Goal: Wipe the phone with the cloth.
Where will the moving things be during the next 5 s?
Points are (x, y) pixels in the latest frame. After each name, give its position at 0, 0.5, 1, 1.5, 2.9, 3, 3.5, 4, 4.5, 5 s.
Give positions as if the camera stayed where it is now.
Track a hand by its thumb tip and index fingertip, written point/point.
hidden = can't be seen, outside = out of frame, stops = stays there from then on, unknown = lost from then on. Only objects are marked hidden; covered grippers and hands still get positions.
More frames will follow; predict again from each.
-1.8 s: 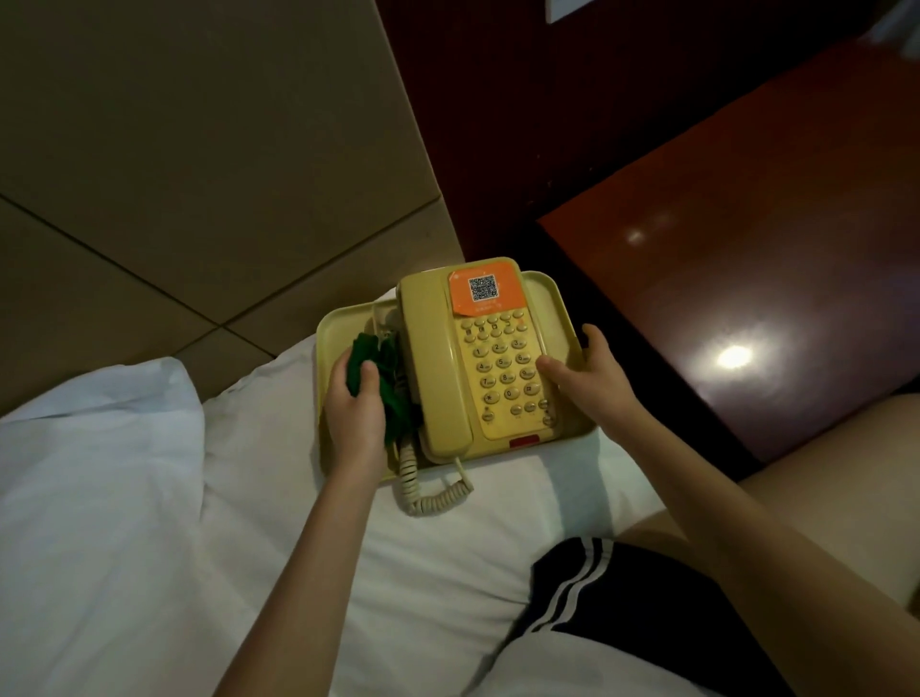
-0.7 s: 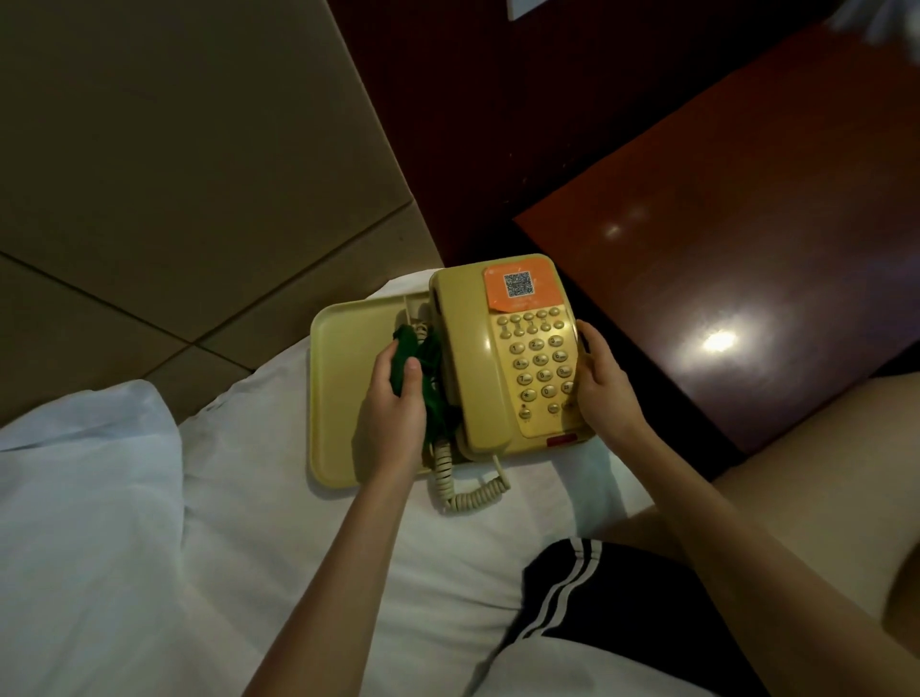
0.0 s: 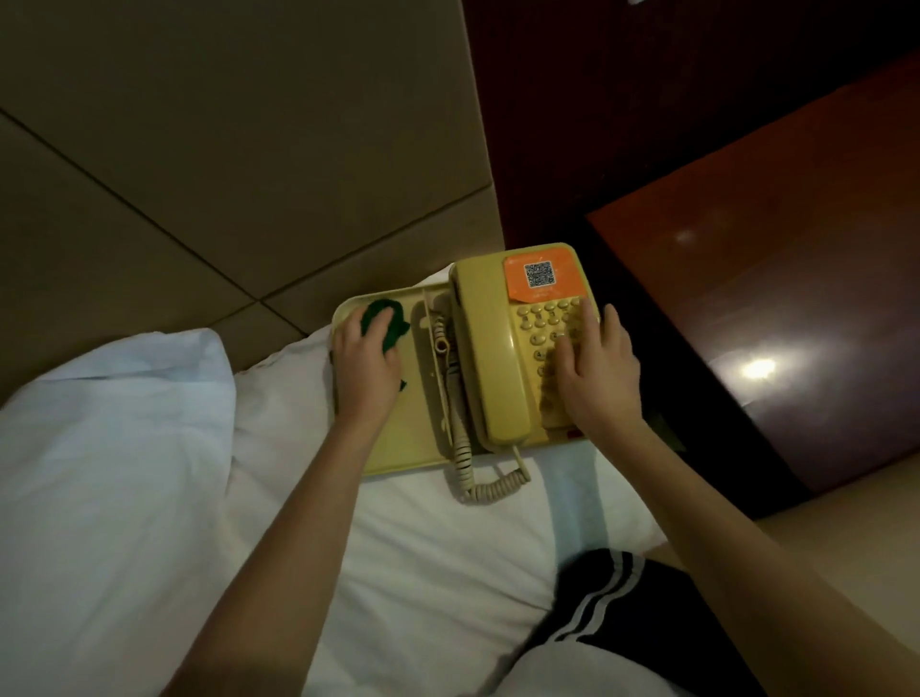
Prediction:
yellow corded telephone: (525, 349) (525, 349) (525, 349) (525, 349) (525, 349) (525, 349) (524, 346) (409, 361) (421, 360) (420, 355)
dark green cloth: (382, 328) (395, 363) (416, 396) (399, 320) (402, 425) (386, 423) (341, 413) (317, 418) (324, 411) (534, 282)
left hand: (387, 345)/(383, 309) (406, 370)/(404, 347) (430, 409)/(433, 385) (407, 327)/(408, 309) (404, 431)/(420, 419) (396, 398)/(413, 387) (341, 358)/(353, 365) (322, 362)/(333, 368) (321, 356)/(333, 355) (544, 292)/(541, 264)
right hand: (562, 332)/(584, 296) (525, 352)/(529, 304) (526, 351)/(531, 307) (526, 349)/(532, 304) (525, 349)/(532, 305) (533, 353)/(538, 305) (546, 341)/(583, 282) (442, 369)/(454, 299) (460, 361)/(482, 305) (592, 377)/(585, 352)

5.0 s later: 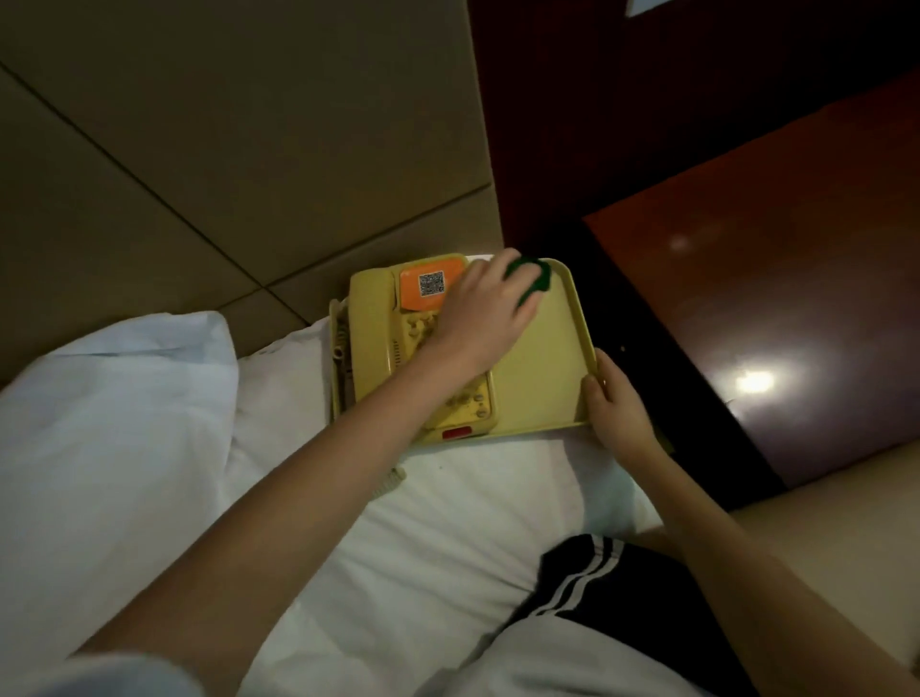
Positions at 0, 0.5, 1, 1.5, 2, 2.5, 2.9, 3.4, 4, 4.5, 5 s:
yellow corded telephone: (417, 345) (417, 345) (417, 345) (417, 345) (417, 345) (417, 345) (417, 345) (417, 345) (427, 355) (466, 349) (468, 346)
dark green cloth: (528, 277) (551, 356) (531, 284) (555, 357) (557, 311) (533, 327) (562, 319) (545, 362) (352, 395) (396, 382) (363, 391)
left hand: (536, 287)/(535, 261) (564, 375)/(578, 346) (531, 314)/(548, 276) (543, 368)/(572, 348) (546, 322)/(569, 295) (522, 325)/(545, 310) (552, 332)/(573, 305) (546, 365)/(551, 321) (347, 350)/(356, 359) (388, 340)/(393, 347) (356, 353)/(349, 364)
right hand: (582, 372)/(576, 349) (583, 413)/(572, 354) (574, 416)/(586, 355) (574, 425)/(587, 359) (580, 422)/(591, 356) (580, 421)/(591, 354) (581, 423)/(591, 357) (579, 375)/(580, 349) (548, 327)/(576, 318) (540, 335)/(570, 324) (515, 348)/(573, 325)

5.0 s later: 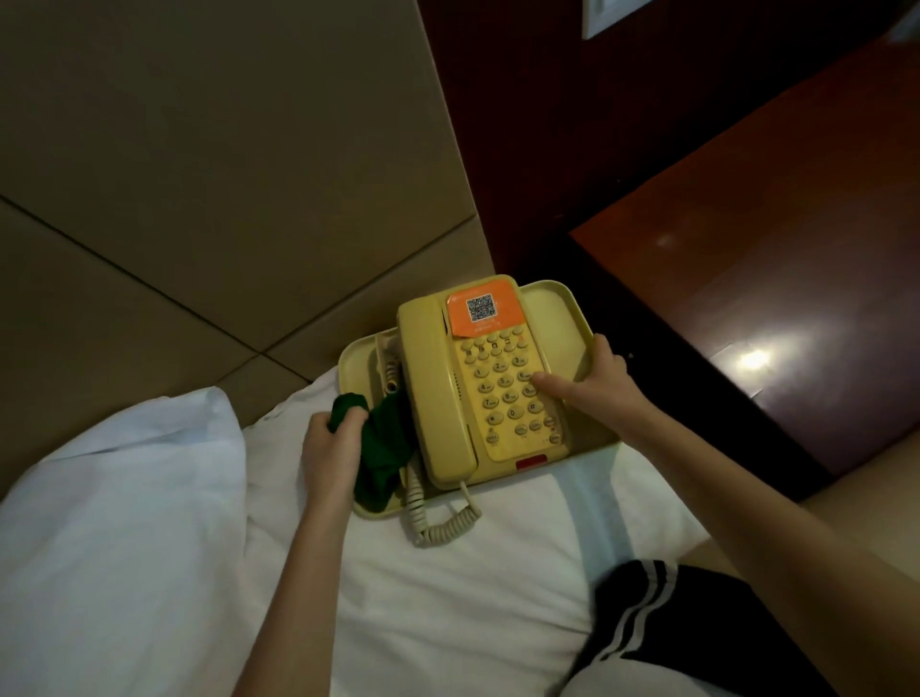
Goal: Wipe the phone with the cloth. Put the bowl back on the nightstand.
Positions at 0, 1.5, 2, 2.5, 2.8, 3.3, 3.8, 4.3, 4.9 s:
yellow corded telephone: (477, 379) (662, 263) (694, 230) (701, 207) (709, 201) (697, 198) stops
yellow plastic tray: (477, 394) (660, 281) (687, 247) (696, 227) (704, 220) (702, 228) stops
dark green cloth: (378, 444) (571, 313) (622, 288) (647, 268) (653, 264) (796, 227) outside outside hidden
left hand: (365, 405)/(359, 417) (547, 278)/(527, 295) (600, 256)/(563, 274) (623, 239)/(587, 258) (633, 235)/(597, 253) (779, 191)/(709, 195) outside outside outside
right hand: (527, 375)/(580, 341) (736, 239)/(789, 186) (766, 192)/(797, 162) (792, 166)/(818, 154) (809, 182)/(844, 160) (866, 222)/(831, 237) outside outside unknown

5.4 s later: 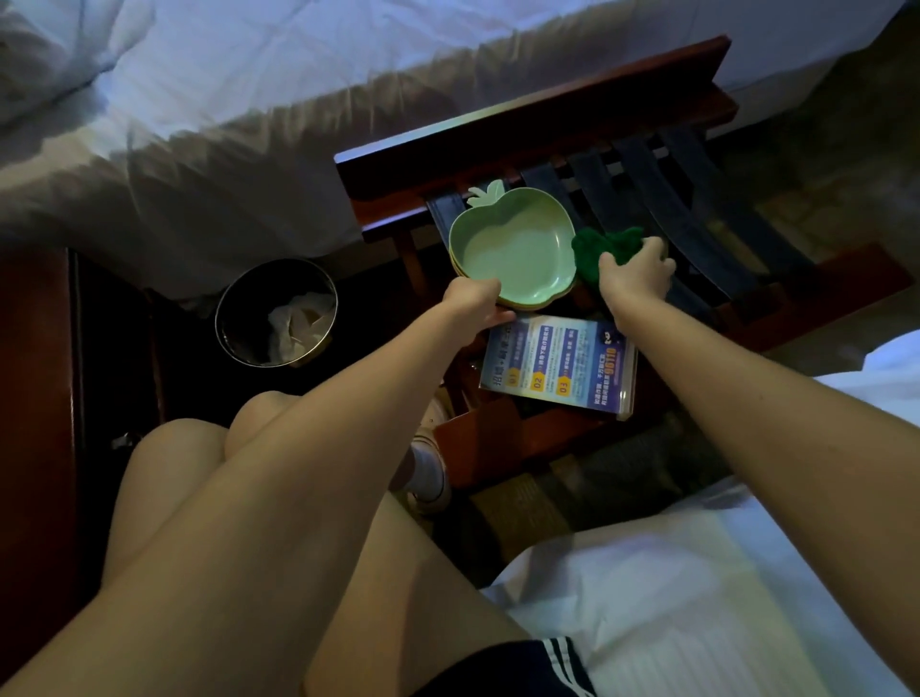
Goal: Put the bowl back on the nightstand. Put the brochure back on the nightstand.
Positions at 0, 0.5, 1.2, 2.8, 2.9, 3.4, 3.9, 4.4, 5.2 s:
dark green cloth: (604, 253) (598, 266) (591, 283) stops
green apple-shaped bowl: (513, 247) (499, 217) (269, 248) outside outside outside outside stops
left hand: (499, 291)/(490, 291) (468, 260)/(468, 266) (236, 307)/(255, 313) outside outside outside outside outside (342, 324)/(350, 322)
right hand: (607, 253)/(636, 245) (571, 214)/(576, 227) (321, 252)/(334, 235) outside outside outside outside outside (345, 307)/(333, 304)

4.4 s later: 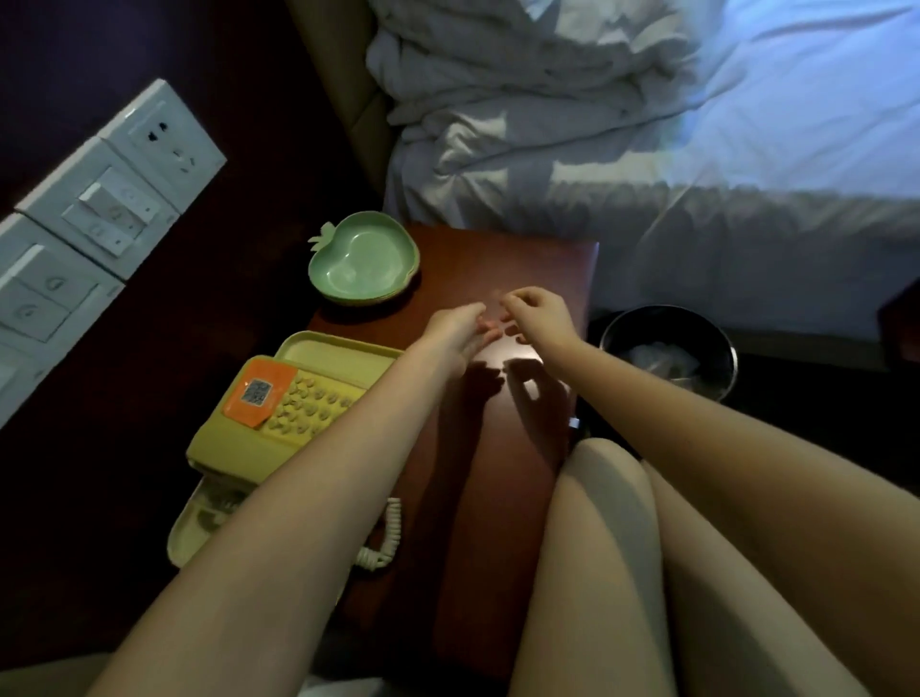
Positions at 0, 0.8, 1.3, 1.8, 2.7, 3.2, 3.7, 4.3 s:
blue brochure in acrylic stand: outside outside outside outside outside (705, 382) (509, 289) (428, 261)
left hand: (484, 307)/(486, 314) outside outside outside outside (655, 401)/(657, 387) (507, 330)/(510, 328) (429, 305)/(428, 300)
right hand: (508, 299)/(502, 302) outside outside outside outside (691, 298)/(686, 302) (521, 323)/(533, 285) (441, 322)/(451, 286)

